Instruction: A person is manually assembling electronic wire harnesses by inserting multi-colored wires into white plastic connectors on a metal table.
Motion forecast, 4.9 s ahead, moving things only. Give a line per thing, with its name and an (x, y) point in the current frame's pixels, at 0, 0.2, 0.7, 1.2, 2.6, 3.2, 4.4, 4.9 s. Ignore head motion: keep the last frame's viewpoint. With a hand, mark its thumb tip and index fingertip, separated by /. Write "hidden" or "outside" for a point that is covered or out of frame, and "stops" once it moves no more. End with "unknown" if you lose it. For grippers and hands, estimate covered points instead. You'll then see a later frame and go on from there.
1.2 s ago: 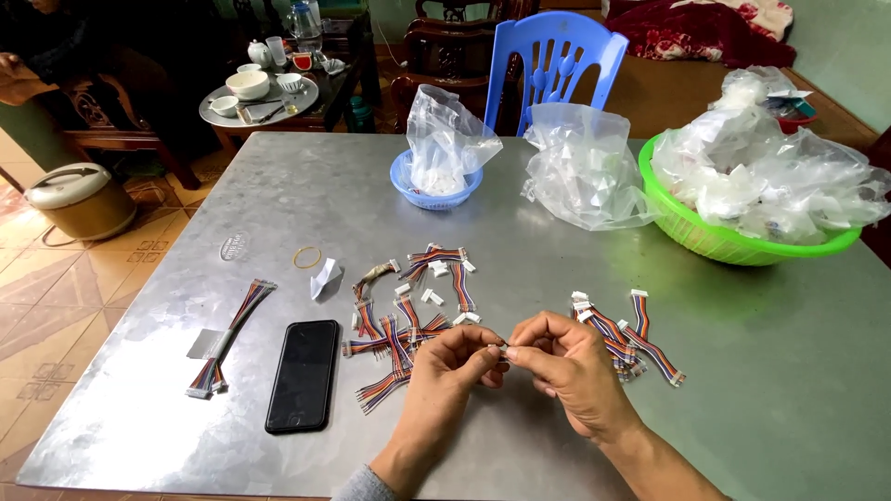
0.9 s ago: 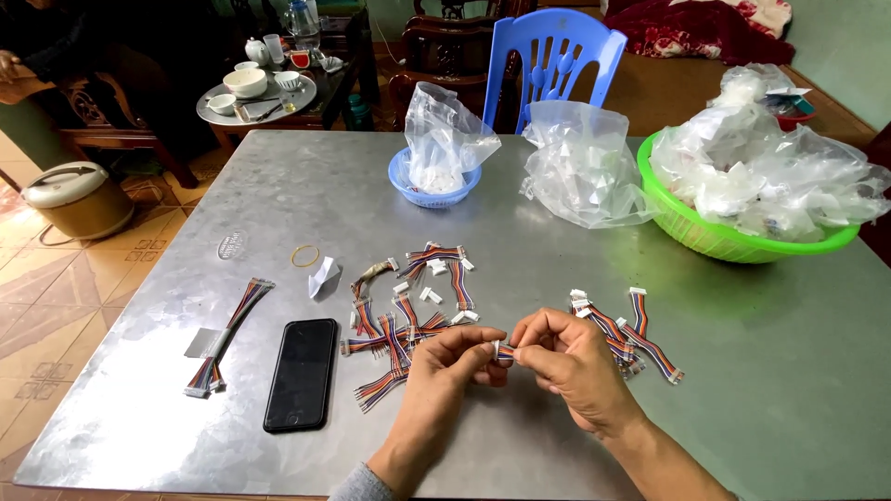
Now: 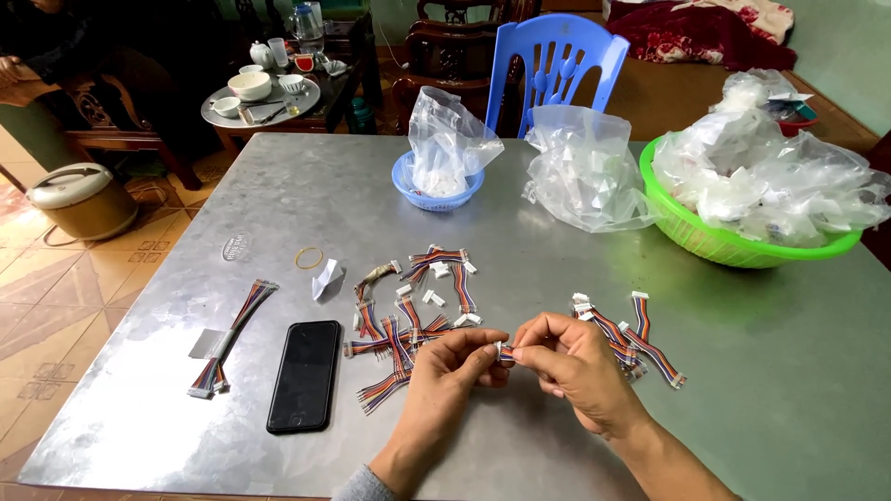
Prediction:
multicolored wire harness with white connector: (507, 355) (507, 356) (502, 356) (553, 329) hidden hidden hidden hidden
multicolored ribbon cable: (462, 288) (462, 288) (462, 288) (462, 288) (462, 288) (462, 288) (485, 340) (506, 316)
bunch of loose multicolored ribbon cables: (397, 348) (397, 348) (397, 348) (419, 339) (421, 341) (415, 340) (398, 335) (409, 331)
left hand: (494, 347)/(508, 339) (496, 348)/(508, 339) (492, 349)/(505, 343) (427, 340)/(437, 321) (433, 348)/(453, 343) (462, 356)/(465, 361) (477, 361)/(463, 353) (476, 341)/(473, 343)
right hand: (517, 353)/(526, 360) (516, 355)/(525, 362) (507, 355)/(513, 359) (547, 332)/(565, 350) (516, 316)/(495, 304) (526, 337)/(528, 335) (512, 355)/(504, 347) (504, 345)/(511, 335)

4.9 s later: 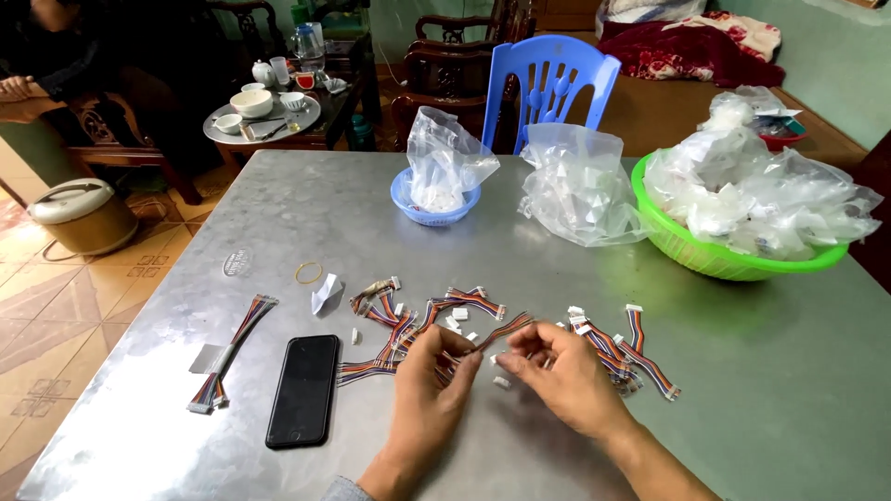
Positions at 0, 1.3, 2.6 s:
multicolored ribbon cable: (503, 331) (513, 353) (507, 331)
small white plastic connector: (494, 359) (497, 375) (502, 376)
left hand: (473, 356)/(470, 357) (505, 386)/(511, 386) (507, 375)/(502, 378)
right hand: (501, 359)/(507, 349) (499, 370)/(506, 380) (520, 334)/(506, 344)

